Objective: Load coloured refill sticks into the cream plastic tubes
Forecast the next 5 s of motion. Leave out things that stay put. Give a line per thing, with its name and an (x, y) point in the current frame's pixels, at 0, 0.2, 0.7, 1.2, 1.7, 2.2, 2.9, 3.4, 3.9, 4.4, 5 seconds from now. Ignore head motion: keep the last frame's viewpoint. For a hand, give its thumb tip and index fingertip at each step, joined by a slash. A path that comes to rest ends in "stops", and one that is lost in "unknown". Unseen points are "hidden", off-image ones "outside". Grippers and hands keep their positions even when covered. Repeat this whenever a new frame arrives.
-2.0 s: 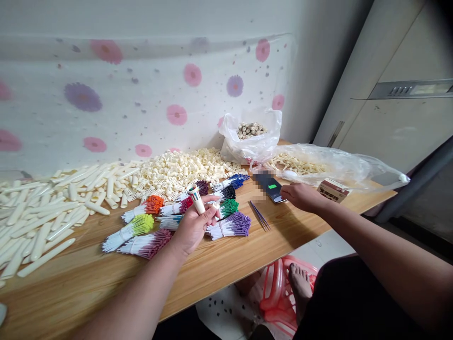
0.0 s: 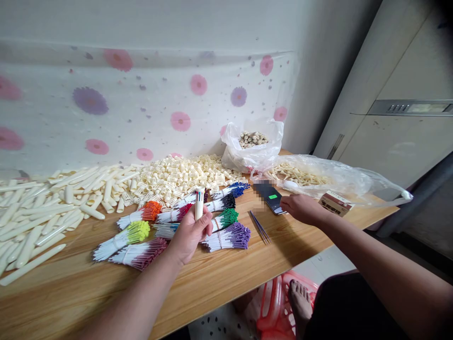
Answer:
cream pen tube filled with coloured refills: (199, 206) (199, 206) (201, 207) (203, 208) (208, 215) (212, 220) (215, 221) (217, 225) (219, 237) (216, 233) (220, 232)
left hand: (213, 212)/(207, 215) (214, 213)/(209, 217) (214, 215)/(209, 216) (217, 216)/(217, 219) (225, 226)/(222, 224) (228, 231)/(222, 234) (231, 235)/(221, 240) (234, 239)/(221, 245) (221, 232)/(222, 231) (219, 231)/(220, 233) (221, 234)/(218, 237)
right hand: (282, 204)/(286, 211) (282, 204)/(286, 211) (282, 204)/(286, 212) (282, 205)/(286, 212) (232, 221)/(221, 217) (221, 223)/(224, 227) (224, 227)/(227, 231) (227, 232)/(229, 235) (234, 224)/(235, 228) (250, 239)/(253, 241) (237, 231)/(237, 235)

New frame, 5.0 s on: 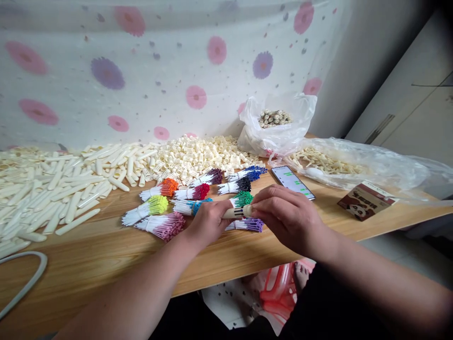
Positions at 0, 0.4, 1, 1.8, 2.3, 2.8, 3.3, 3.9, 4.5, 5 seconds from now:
cream pen tube filled with coloured refills: (236, 212) (238, 209) (234, 203) (232, 208) (248, 185) hidden hidden hidden hidden hidden
short slotted cream pen top: hidden hidden hidden hidden hidden hidden hidden (178, 161) (176, 150) (205, 162)
left hand: (235, 214)/(232, 218) (243, 214)/(238, 215) (245, 214)/(240, 216) (243, 217)/(235, 222) (236, 205)/(238, 201) unknown
right hand: (256, 213)/(256, 217) (256, 199)/(256, 202) (241, 201)/(245, 186) (247, 189)/(248, 196) (272, 159)/(271, 166) (279, 99)/(281, 100) (276, 105)/(277, 104) (176, 165)/(176, 162) (170, 154)/(172, 149) (206, 165)/(208, 159)

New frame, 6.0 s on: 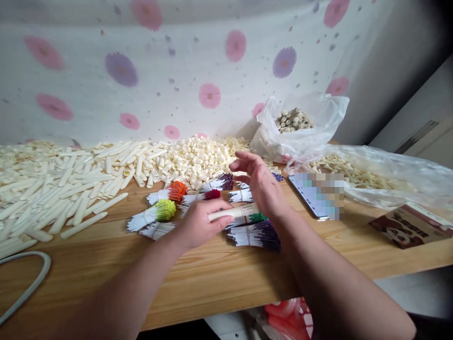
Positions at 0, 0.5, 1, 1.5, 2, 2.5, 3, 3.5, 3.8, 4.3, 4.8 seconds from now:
cream plastic pen barrel: (222, 214) (225, 218) (227, 219) (221, 201) (229, 211) (229, 210) (227, 210) (226, 212) (225, 215) (223, 219) (229, 213)
short slotted cream pen top: (246, 210) (246, 214) (246, 215) (234, 192) (238, 204) hidden hidden hidden hidden (236, 203) hidden
left hand: (230, 217)/(232, 213) (236, 221)/(235, 221) (237, 222)/(236, 222) (229, 203)/(225, 208) (236, 215)/(234, 223) (234, 217)/(230, 217) (234, 214)/(233, 221) (232, 211)/(234, 221) (230, 208)/(230, 215) (225, 213)/(230, 227) (239, 219)/(238, 227)
right hand: (254, 170)/(234, 159) (253, 167)/(234, 160) (247, 171)/(230, 166) (247, 175)/(237, 171) (241, 193)/(246, 193) (241, 204)/(245, 202) (239, 204)/(242, 202) (236, 200)/(241, 200) (234, 199)/(238, 198) (238, 202)/(236, 194) (238, 210)/(242, 209)

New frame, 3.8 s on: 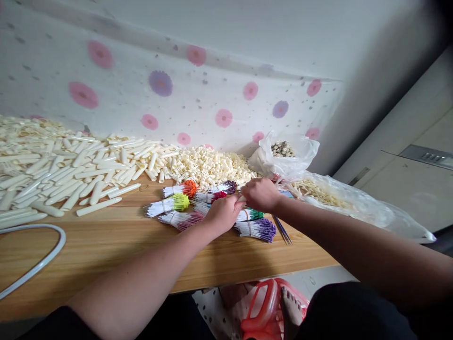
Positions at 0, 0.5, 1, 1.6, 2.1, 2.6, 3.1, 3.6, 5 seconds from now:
cream plastic pen barrel: (242, 204) (244, 204) (242, 206) (199, 185) (165, 168) (172, 181) (171, 180) (217, 189) (222, 200)
short slotted cream pen top: hidden (254, 194) hidden hidden (170, 158) (178, 172) (177, 170) (228, 180) (227, 204)
left hand: (244, 201)/(241, 208) (249, 198)/(246, 212) (251, 208)/(248, 216) (242, 208)/(236, 209) (177, 173)/(176, 176) (176, 186)/(177, 185) (174, 186)/(174, 185) (224, 195)/(222, 197) (234, 199)/(225, 206)
right hand: (245, 196)/(247, 197) (258, 193)/(252, 190) (248, 204)/(249, 206) (242, 205)/(246, 207) (202, 178)/(200, 179) (187, 190)/(190, 189) (193, 185)/(194, 183) (229, 190)/(227, 194) (266, 196)/(263, 191)

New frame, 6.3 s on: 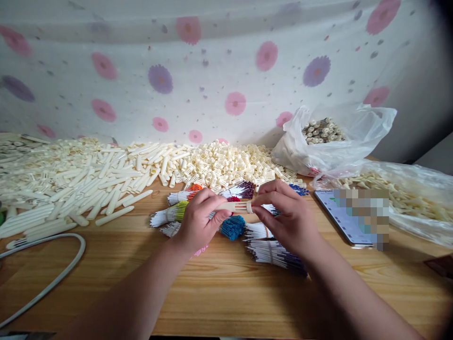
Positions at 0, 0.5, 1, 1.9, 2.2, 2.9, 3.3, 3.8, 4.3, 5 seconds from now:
cream plastic pen barrel: (224, 207) (222, 203) (214, 200) (163, 180) (165, 179) (212, 204) (213, 204) (214, 211) (214, 209) (218, 203)
short slotted cream pen top: (243, 207) (239, 201) (233, 196) (162, 169) (165, 169) (215, 193) (213, 200) (220, 215) (221, 214) (232, 206)
yellow refill stick: hidden hidden hidden hidden hidden (231, 203) (234, 203) (241, 226) (237, 220) (233, 206)
left hand: (229, 211)/(229, 205) (225, 207)/(222, 201) (218, 198)/(213, 199) (169, 177)/(172, 181) (171, 177)/(173, 182) (229, 205)/(226, 212) (230, 204)/(229, 207) (228, 209)/(230, 211) (227, 206)/(228, 211) (222, 208)/(228, 201)
right hand: (255, 206)/(253, 210) (247, 202)/(247, 203) (251, 197)/(246, 196) (185, 209)/(187, 209) (195, 201)/(196, 202) (238, 206)/(232, 200) (247, 202)/(245, 204) (254, 233)/(243, 235) (250, 231)/(240, 228) (244, 208)/(239, 210)

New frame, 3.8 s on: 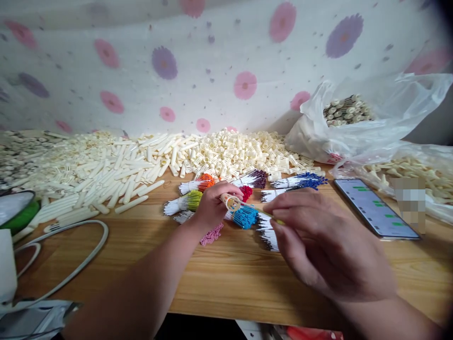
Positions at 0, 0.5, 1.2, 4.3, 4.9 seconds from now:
cream plastic pen barrel: (226, 199) (226, 198) (231, 191) (257, 301) (240, 190)
short slotted cream pen top: (233, 203) (233, 202) (246, 194) (292, 284) (247, 184)
yellow refill stick: (260, 213) (255, 207) (248, 194) hidden hidden
left hand: (241, 197)/(243, 200) (239, 194)/(240, 199) (235, 195)/(241, 189) outside (258, 194)/(246, 200)
right hand: (276, 222)/(264, 224) (270, 219)/(261, 216) (260, 195)/(255, 197) (293, 312)/(284, 275) (422, 225)/(400, 227)

